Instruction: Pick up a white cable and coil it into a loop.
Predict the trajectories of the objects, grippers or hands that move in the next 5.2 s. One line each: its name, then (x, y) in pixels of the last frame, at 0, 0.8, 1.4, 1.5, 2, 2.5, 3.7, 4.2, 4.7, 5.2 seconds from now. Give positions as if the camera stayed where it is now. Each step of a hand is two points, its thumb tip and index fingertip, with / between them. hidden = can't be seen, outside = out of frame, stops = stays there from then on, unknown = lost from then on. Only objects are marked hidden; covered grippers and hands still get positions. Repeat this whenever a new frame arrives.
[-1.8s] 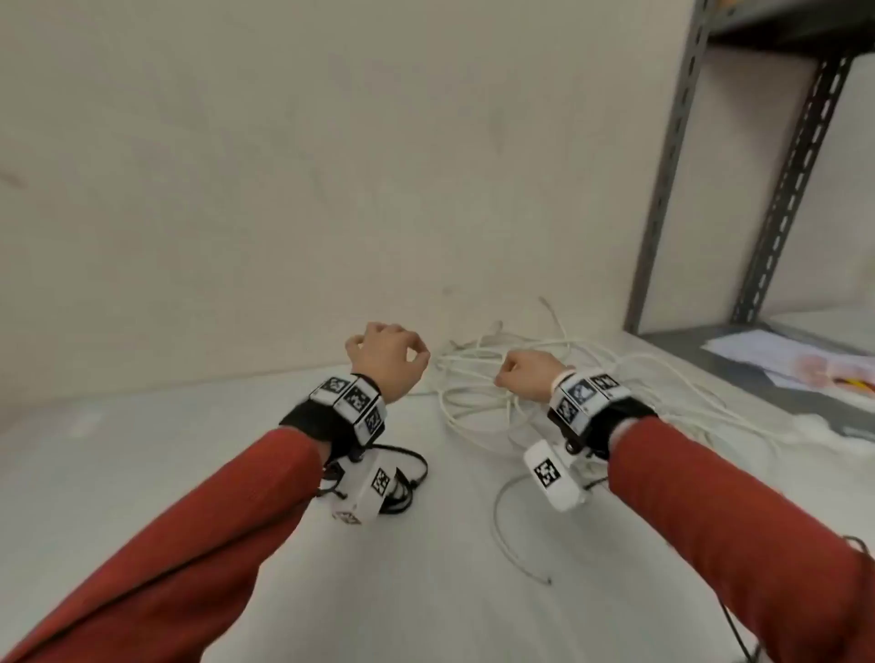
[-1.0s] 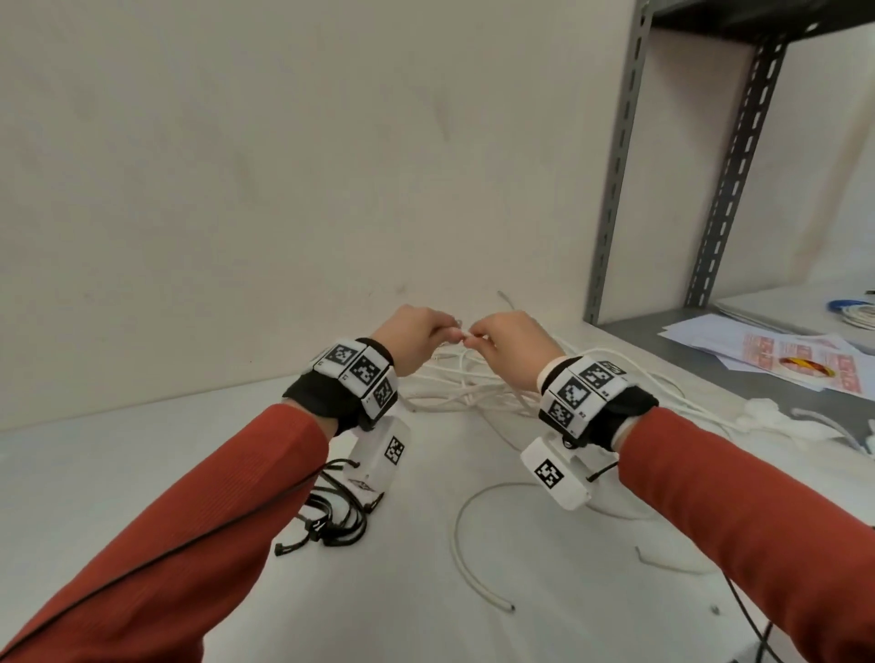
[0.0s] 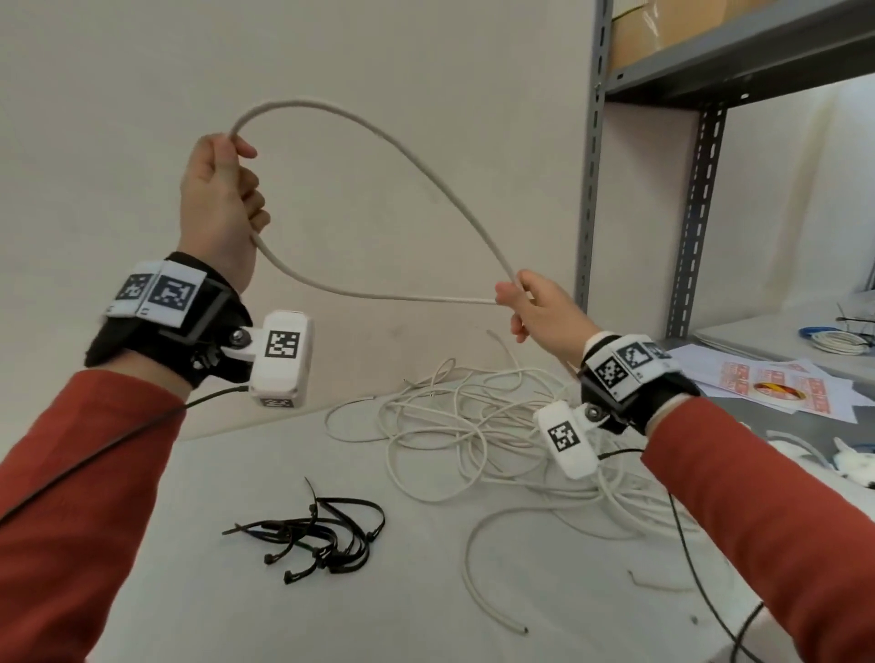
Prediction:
white cable: (369, 127) (80, 202) (93, 340) (114, 336) (156, 423) (233, 434) (279, 245) (303, 306) (210, 338) (203, 328)
left hand: (224, 140)/(248, 159) outside outside outside outside/(17, 434) (110, 423)/(126, 421) (103, 345)/(121, 327) (163, 433)/(221, 387) (123, 341)/(166, 328) (170, 270)/(200, 325)
right hand: (498, 279)/(507, 305) (372, 277)/(371, 305) (341, 200)/(313, 180) (349, 184)/(323, 167) (267, 279)/(260, 293) (258, 284)/(256, 297) (374, 214)/(350, 236) (341, 192)/(327, 194) (227, 292)/(254, 363) (242, 235)/(263, 308)

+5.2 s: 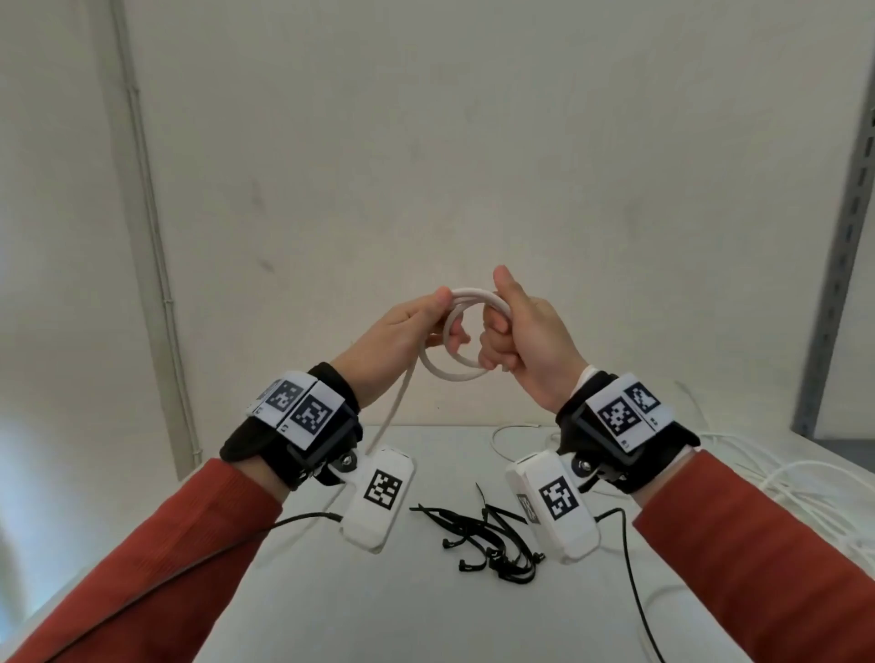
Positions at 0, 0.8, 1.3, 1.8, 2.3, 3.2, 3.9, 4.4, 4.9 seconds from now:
white cable: (462, 335) (455, 354) (528, 316) (587, 328) (497, 369) (482, 349) (473, 374) (477, 386) (468, 377)
left hand: (452, 290)/(460, 333) (423, 259)/(429, 345) (445, 331)/(448, 363) (442, 415)/(436, 415) (420, 355)/(422, 357) (435, 330)/(472, 353) (447, 318)/(459, 361) (440, 362)/(464, 386) (434, 333)/(442, 367)
right hand: (498, 267)/(508, 325) (464, 308)/(463, 355) (576, 281)/(583, 313) (638, 271)/(624, 276) (491, 381)/(489, 401) (534, 305)/(512, 354) (513, 321)/(489, 365) (507, 331)/(497, 368) (504, 336)/(499, 350)

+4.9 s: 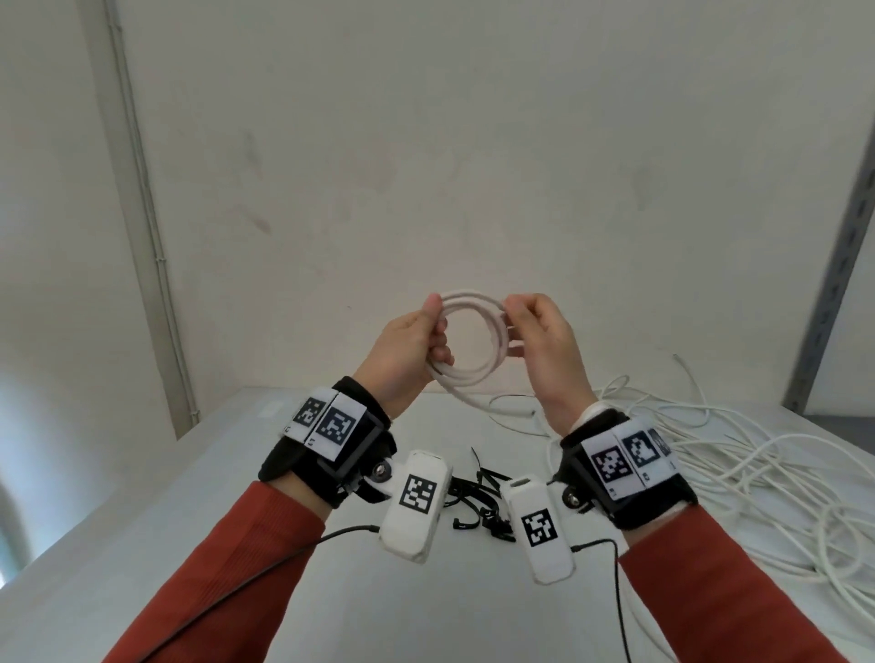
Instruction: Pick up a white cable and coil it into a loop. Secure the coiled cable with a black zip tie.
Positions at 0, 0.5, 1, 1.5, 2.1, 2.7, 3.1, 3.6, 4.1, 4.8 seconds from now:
white cable: (469, 339) (430, 296) (474, 330) (474, 343) (472, 362) (476, 360) (467, 365) (475, 391) (488, 403) (489, 424)
left hand: (436, 294)/(442, 327) (369, 281)/(398, 306) (415, 301)/(440, 334) (421, 318)/(443, 344) (433, 349)/(444, 334) (447, 320)/(471, 339) (440, 330)/(465, 339) (460, 359)/(481, 350) (470, 344)/(489, 372) (467, 379)/(471, 394)
right hand: (508, 298)/(502, 312) (492, 353)/(506, 339) (507, 329)/(514, 324) (486, 351)/(492, 331) (492, 339)/(496, 326) (491, 331)/(501, 318) (491, 333)/(488, 326) (483, 347)/(489, 352) (507, 358)/(491, 369) (504, 389)/(495, 397)

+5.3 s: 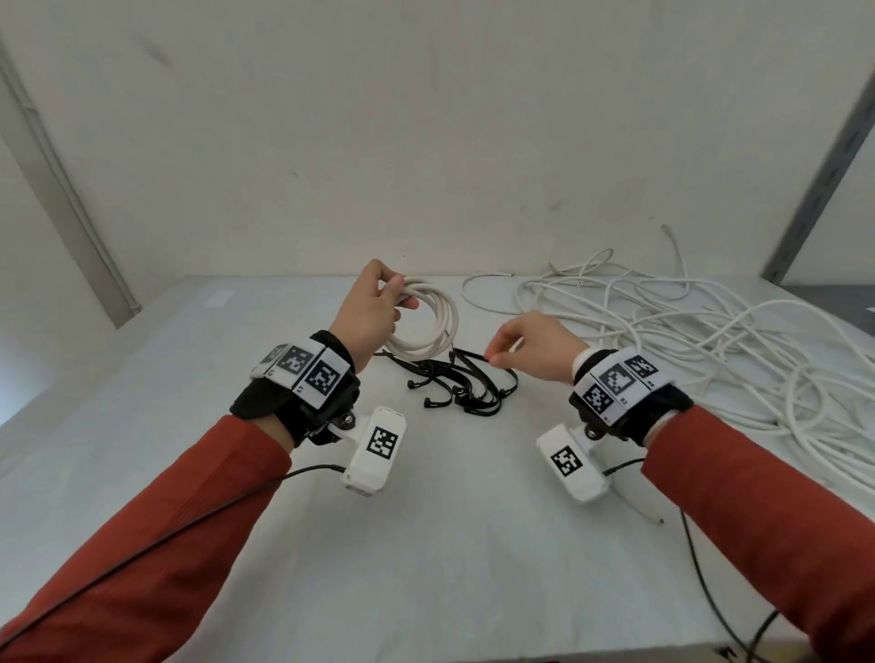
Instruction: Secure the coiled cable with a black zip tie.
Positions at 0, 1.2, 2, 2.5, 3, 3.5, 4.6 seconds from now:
white cable: (418, 320) (430, 283) (457, 299) (463, 300) (459, 290) (460, 292) (435, 289)
black zip tie: (472, 358) (445, 286) (453, 262) (457, 257) stops
left hand: (397, 274)/(399, 287) (404, 246)/(414, 257) (443, 260)/(443, 276) (448, 261)/(442, 274) (443, 254)/(437, 265) (444, 258)/(441, 268) (439, 261)/(430, 269)
right hand: (489, 359)/(486, 358) (459, 280)/(460, 274) (452, 242)/(455, 244) (459, 236)/(463, 233) (455, 241)/(453, 228) (455, 241)/(451, 229) (458, 228)/(467, 202)

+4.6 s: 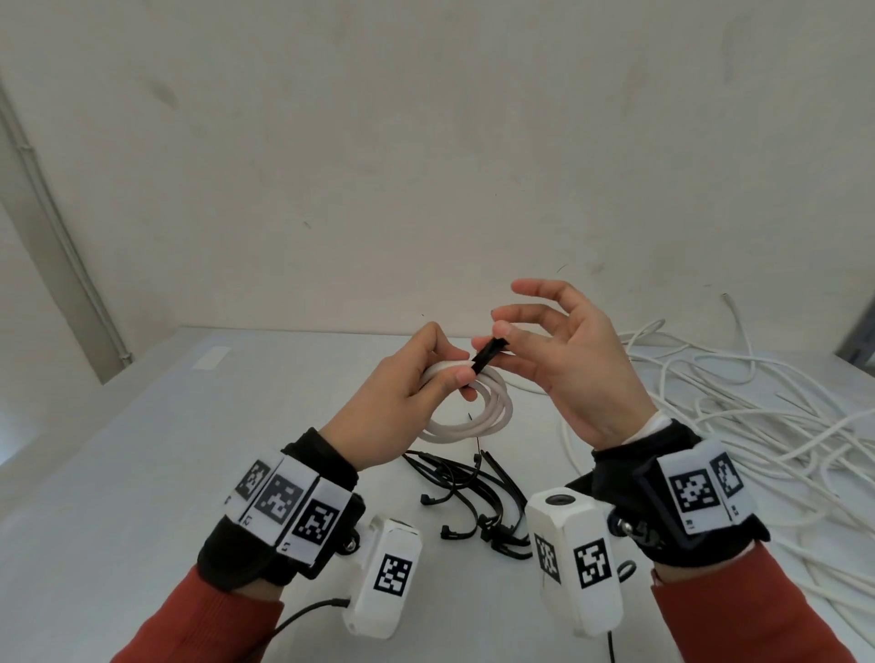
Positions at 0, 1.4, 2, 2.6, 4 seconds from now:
white cable: (465, 402) (430, 353) (435, 336) (435, 340) (231, 347)
black zip tie: (488, 354) (435, 342) (420, 357) (436, 343) (206, 311)
left hand: (472, 366)/(459, 373) (425, 335)/(419, 332) (432, 336)/(428, 337) (445, 343)/(443, 330) (231, 354)/(233, 351)
right hand: (499, 324)/(510, 286) (480, 360)/(453, 351) (459, 346)/(428, 356) (468, 332)/(441, 350) (238, 338)/(252, 341)

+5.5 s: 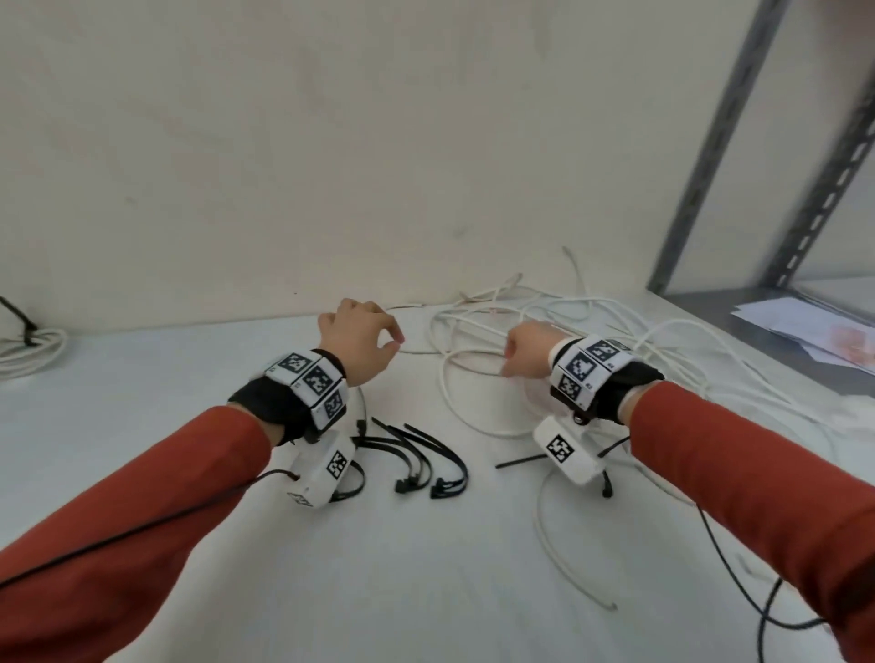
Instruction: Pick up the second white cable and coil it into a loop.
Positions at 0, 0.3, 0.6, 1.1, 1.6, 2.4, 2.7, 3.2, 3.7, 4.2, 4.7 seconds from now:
white cable: (472, 354) (510, 372) (533, 310) (559, 111) outside (199, 80) (153, 181) (260, 143) (357, 151) (308, 44) (304, 181)
left hand: (400, 336)/(405, 335) (481, 365)/(484, 359) (510, 327)/(511, 275) (473, 81)/(477, 110) outside (7, 234)/(3, 245) (113, 216)/(75, 162) (68, 71)/(78, 134) (87, 158)/(99, 201) (204, 180)/(171, 141) (48, 46)/(241, 187)
right hand: (500, 369)/(513, 353) (548, 381)/(553, 363) (536, 326)/(532, 313) (612, 183)/(605, 228) (535, 268)/(556, 298) outside (231, 45)/(254, 62) (414, 239)/(423, 269) (603, 224)/(612, 256) outside (525, 78)/(522, 97)

